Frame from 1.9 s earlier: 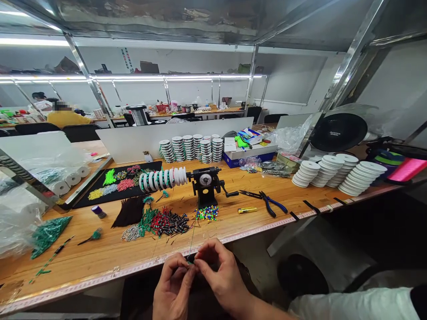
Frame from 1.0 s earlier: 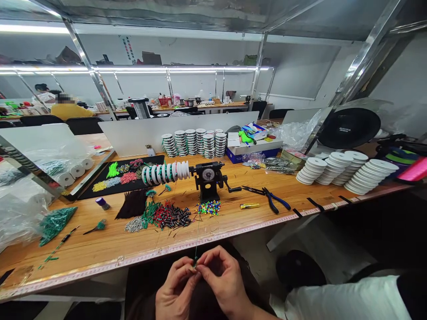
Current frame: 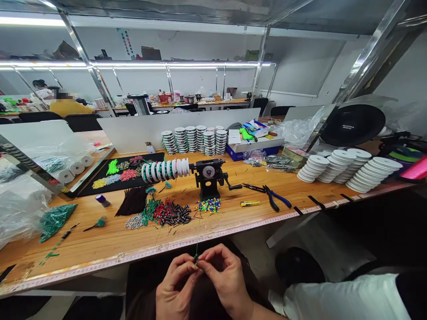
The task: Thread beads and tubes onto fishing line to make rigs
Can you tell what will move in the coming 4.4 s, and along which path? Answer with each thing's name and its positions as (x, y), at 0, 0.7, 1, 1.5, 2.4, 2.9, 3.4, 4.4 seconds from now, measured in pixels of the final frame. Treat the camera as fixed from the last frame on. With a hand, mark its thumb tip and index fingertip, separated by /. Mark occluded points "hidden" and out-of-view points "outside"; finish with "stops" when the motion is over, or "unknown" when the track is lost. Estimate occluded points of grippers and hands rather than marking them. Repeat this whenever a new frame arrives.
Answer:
fishing line rig with green beads and tubes: (196, 258) (197, 259) (197, 258) (197, 259) (197, 257) (197, 258) (196, 261) (186, 263)
left hand: (200, 274)/(199, 273) (200, 272)/(198, 275) (202, 272)/(200, 276) (202, 271)/(199, 275) (205, 271)/(200, 276) (204, 271)/(200, 277) (203, 273)/(199, 279) (187, 271)/(183, 260)
right hand: (198, 261)/(202, 262) (197, 259)/(202, 260) (199, 262)/(202, 265) (198, 261)/(202, 263) (199, 262)/(203, 264) (198, 259)/(203, 259) (197, 265)/(202, 268) (189, 252)/(184, 257)

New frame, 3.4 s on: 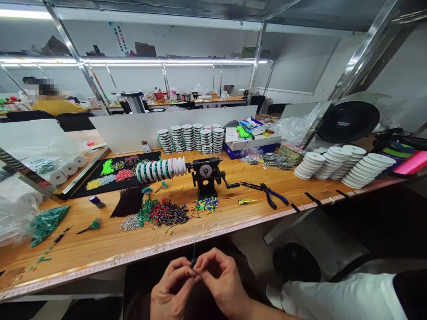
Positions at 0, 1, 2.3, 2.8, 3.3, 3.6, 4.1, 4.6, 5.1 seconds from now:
fishing line rig with green beads and tubes: (193, 262) (183, 264) (189, 265) (195, 263) (197, 265) (199, 266) (201, 270) (187, 258) (185, 258)
left hand: (200, 274)/(196, 280) (184, 272)/(180, 262) (187, 274)/(186, 267) (195, 275)/(193, 269) (197, 273)/(196, 273) (197, 273)/(195, 272) (199, 274)/(198, 277) (184, 265)/(180, 256) (180, 265)/(182, 257)
right hand: (194, 266)/(200, 269) (186, 253)/(181, 259) (190, 258)/(190, 263) (196, 257)/(198, 260) (201, 269)/(196, 260) (203, 265)/(200, 269) (204, 261)/(203, 268) (192, 262)/(190, 261) (188, 256)/(185, 262)

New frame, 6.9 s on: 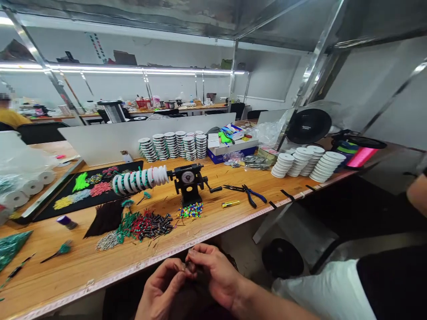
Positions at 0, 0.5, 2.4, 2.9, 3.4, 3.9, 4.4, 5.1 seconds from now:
fishing line rig with green beads and tubes: (189, 266) (187, 265) hidden (187, 276) (193, 280) (184, 267) (185, 260) (182, 254)
blue-handled pliers: (252, 194) (251, 194) (191, 270) (231, 222) (253, 197) (255, 200) stops
right hand: (187, 252)/(190, 265) (249, 196)/(252, 199) (196, 277)/(205, 293) (228, 223)/(228, 231) (252, 199)/(254, 201) (188, 277)/(184, 275) (183, 262)/(185, 266) (189, 254)/(184, 256)

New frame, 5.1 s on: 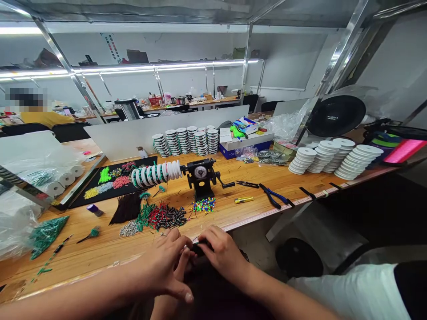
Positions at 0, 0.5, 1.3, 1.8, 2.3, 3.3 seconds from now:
fishing line rig with green beads and tubes: (195, 244) (194, 242) (194, 241) (191, 259) stops
left hand: (194, 310)/(190, 252) (191, 250)/(201, 256) (194, 250)/(189, 252) (189, 260)/(189, 268) (186, 262)/(186, 262) (186, 261)/(186, 267)
right hand: (202, 245)/(198, 246) (201, 242)/(197, 245) (203, 242)/(198, 246) (193, 259)/(191, 260) (185, 269)/(186, 267) (190, 267)/(187, 264)

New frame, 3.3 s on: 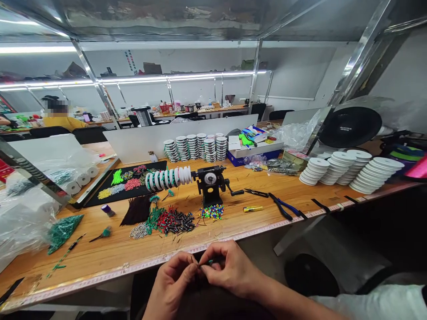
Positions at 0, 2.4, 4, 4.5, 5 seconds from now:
fishing line rig with green beads and tubes: (200, 264) (205, 266) hidden (209, 277) hidden
blue-handled pliers: (281, 204) (279, 201) (278, 191) (285, 199) (285, 199)
black thread snips: (256, 193) (256, 193) (256, 193) (256, 195) (220, 279)
right hand: (201, 272)/(198, 269) (276, 202)/(282, 208) (272, 195)/(272, 191) (259, 199)/(252, 203) (223, 272)/(226, 298)

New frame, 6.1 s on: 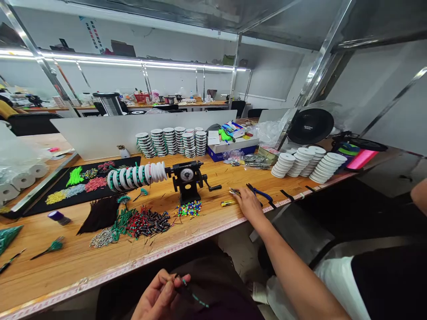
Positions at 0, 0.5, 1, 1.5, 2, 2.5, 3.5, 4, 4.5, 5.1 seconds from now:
fishing line rig with green beads and tubes: hidden (186, 292) (188, 292) (189, 292) (190, 293) (191, 293) (190, 290) (180, 278) (174, 270) (174, 256)
yellow lighter: (228, 203) (219, 205) (192, 261) (189, 270) (189, 271) (188, 271) (188, 266) (224, 206) stops
right hand: (237, 192)/(235, 190) (224, 208)/(216, 206) (199, 243)/(190, 280) (194, 253)/(188, 284) (189, 257)/(190, 281) (188, 256)/(188, 281) (191, 248)/(189, 275) (215, 217)/(215, 215) (179, 275)/(173, 272) (183, 254)/(179, 256)

